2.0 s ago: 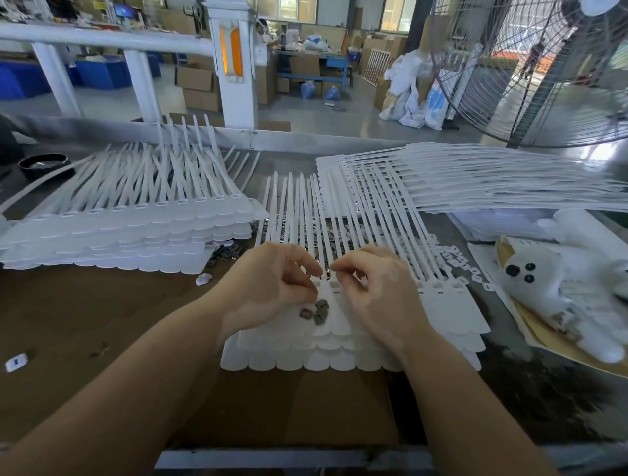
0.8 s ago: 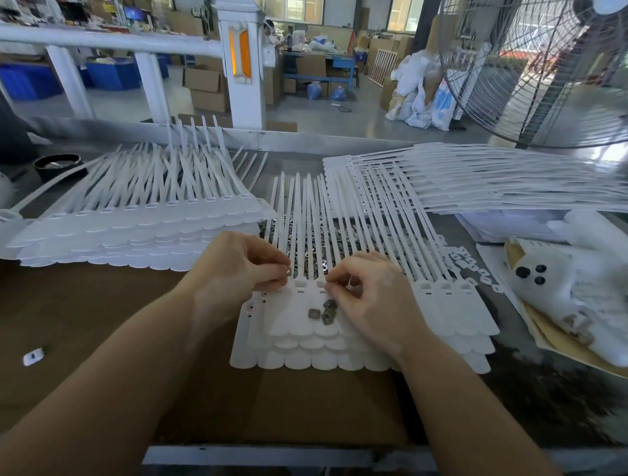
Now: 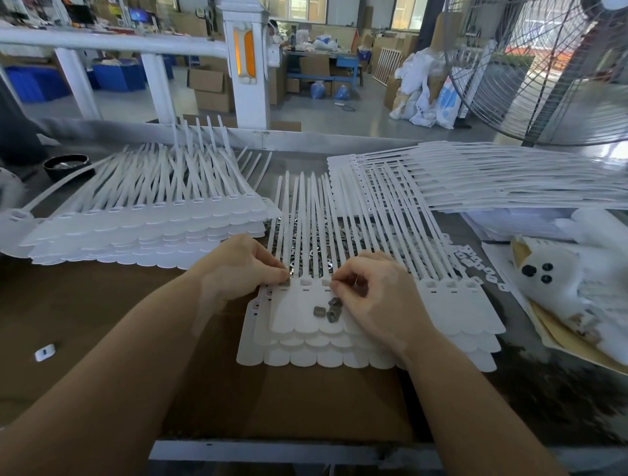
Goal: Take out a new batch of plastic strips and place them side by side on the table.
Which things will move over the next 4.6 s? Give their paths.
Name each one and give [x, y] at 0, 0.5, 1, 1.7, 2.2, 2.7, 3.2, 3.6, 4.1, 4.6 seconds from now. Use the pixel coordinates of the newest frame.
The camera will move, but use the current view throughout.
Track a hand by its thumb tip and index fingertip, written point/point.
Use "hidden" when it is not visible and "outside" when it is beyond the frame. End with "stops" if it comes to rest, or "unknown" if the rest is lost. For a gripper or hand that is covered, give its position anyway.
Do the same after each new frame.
small metal clip: [319, 312] [319, 312] [323, 311] [301, 266] [305, 274] [305, 271] [302, 279] stops
left hand: [290, 273]/[291, 275] [290, 278]/[287, 276] [326, 312]/[333, 305] [304, 257]/[309, 260] [308, 269]/[312, 265] [311, 264]/[307, 256] [304, 266]/[311, 261] [308, 273]/[306, 272] [313, 273]/[311, 276] [308, 267]/[311, 268]

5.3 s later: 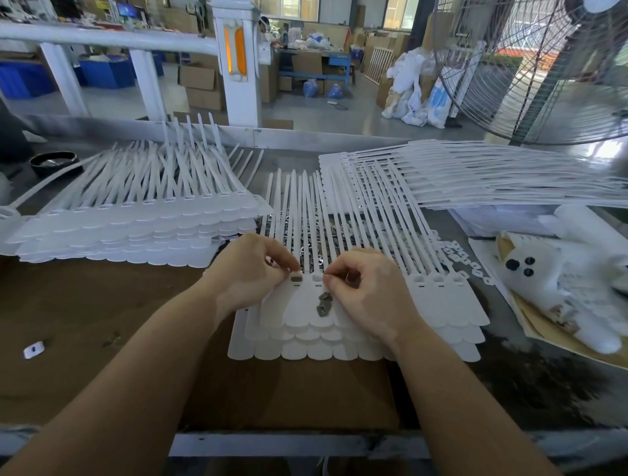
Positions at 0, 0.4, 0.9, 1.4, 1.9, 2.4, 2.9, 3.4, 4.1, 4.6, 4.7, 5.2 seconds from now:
small metal clip: [323, 311] [323, 311] [324, 311] [324, 268] [324, 273] [318, 276] [318, 278] hidden hidden hidden hidden hidden
small metal clip: [326, 304] [326, 304] [326, 304] [326, 304] [326, 304] [326, 304] [326, 304] [325, 303] [325, 263] [340, 269] [337, 274] [337, 277]
left hand: [290, 268]/[307, 268] [307, 277]/[316, 276] [338, 302]/[337, 298] [322, 269]/[326, 264] [328, 269]/[326, 270] [321, 266]/[326, 262] [318, 275]/[324, 273] [328, 305]/[336, 297] [332, 268]/[327, 256] [319, 265]/[321, 265] [321, 266]/[324, 265] [317, 270]/[327, 275]
right hand: [323, 275]/[322, 278] [325, 273]/[324, 277] [329, 271]/[325, 273] [334, 264]/[330, 268] [333, 265]/[330, 268] [333, 264]/[330, 265] [332, 265]/[329, 267] [332, 265]/[329, 267] [328, 265]/[320, 257] [340, 262]/[335, 263] [336, 265]/[332, 269] [333, 272]/[333, 271]

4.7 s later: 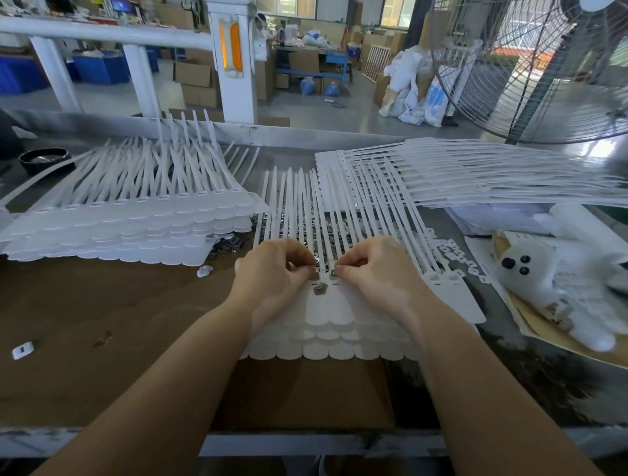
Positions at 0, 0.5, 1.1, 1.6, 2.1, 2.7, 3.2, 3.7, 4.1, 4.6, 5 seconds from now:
small metal clip: [321, 288] [321, 288] [321, 288] [321, 288] [321, 288] [321, 288] [321, 288] [321, 288] [321, 288] [318, 288] [359, 264]
left hand: [318, 264]/[320, 263] [314, 268]/[324, 273] [302, 268]/[322, 267] [303, 271]/[321, 278] stops
right hand: [332, 263]/[328, 267] [330, 270]/[329, 269] [349, 265]/[327, 262] [356, 265]/[329, 266] [358, 267]/[327, 266] [330, 263]/[327, 268] [331, 267]/[334, 271] [339, 265]/[326, 262] [340, 266]/[322, 268] [315, 290]/[309, 287] [356, 262]/[351, 256]

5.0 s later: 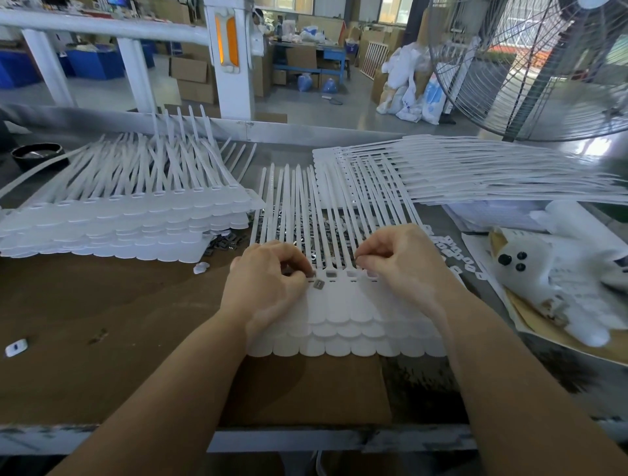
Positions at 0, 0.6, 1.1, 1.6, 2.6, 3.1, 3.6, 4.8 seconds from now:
small metal clip: [356, 260] [350, 272] hidden hidden hidden hidden hidden hidden
right hand: [354, 258]/[348, 253] [347, 264]/[344, 266] [322, 273]/[315, 267] [313, 278]/[301, 278] [311, 284]/[307, 286] [311, 289]/[314, 289] [311, 283]/[316, 285] [314, 298]/[312, 297]

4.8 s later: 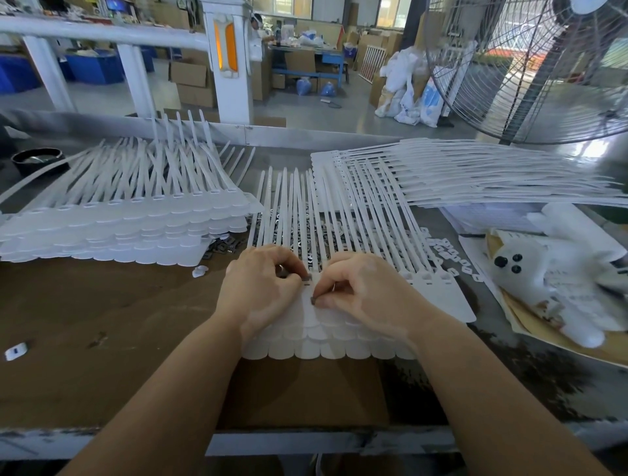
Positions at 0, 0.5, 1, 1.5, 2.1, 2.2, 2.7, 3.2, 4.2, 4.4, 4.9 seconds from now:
small metal clip: [313, 300] [314, 304] [310, 314] [312, 319] [311, 334] [311, 335] [336, 288] [366, 260] [365, 268] [366, 275] [367, 276]
right hand: [311, 301]/[308, 300] [311, 298]/[311, 300] [308, 314]/[310, 314] [300, 334]/[305, 322] [305, 330]/[307, 334] [303, 331]/[309, 332] [332, 276]/[334, 283] [365, 264]/[363, 257] [362, 260]/[359, 262] [361, 267]/[362, 272] [365, 267]/[365, 265]

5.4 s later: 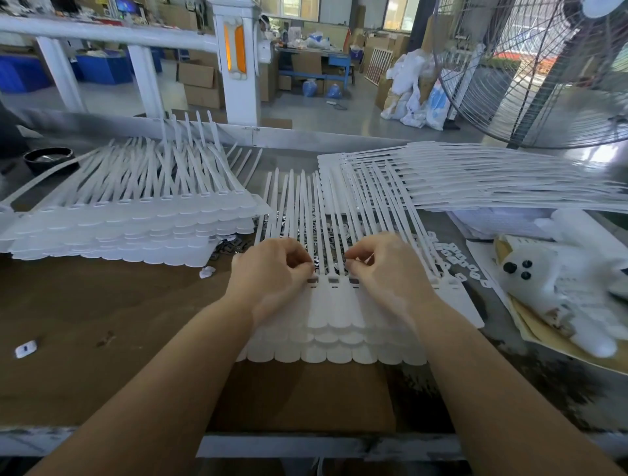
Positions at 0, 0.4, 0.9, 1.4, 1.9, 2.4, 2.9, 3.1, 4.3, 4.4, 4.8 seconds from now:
small metal clip: hidden hidden hidden hidden hidden [333, 232] [359, 263] [378, 261] [394, 278] stops
left hand: [313, 261]/[313, 265] [316, 246]/[313, 230] [314, 241]/[313, 226] [309, 236]/[311, 219] [305, 230]/[311, 226] [333, 229]/[333, 230] [358, 266]/[361, 264] [363, 264]/[365, 267] [351, 258]/[357, 256] [321, 242]/[327, 239] [242, 246]/[251, 249]
right hand: [347, 256]/[341, 253] [334, 258]/[339, 255] [334, 259]/[337, 256] [334, 258]/[336, 256] [335, 258]/[336, 256] [336, 251]/[335, 251] [359, 255]/[351, 255] [379, 254]/[372, 256] [390, 268]/[389, 269] [391, 265]/[387, 265] [387, 264]/[386, 268]

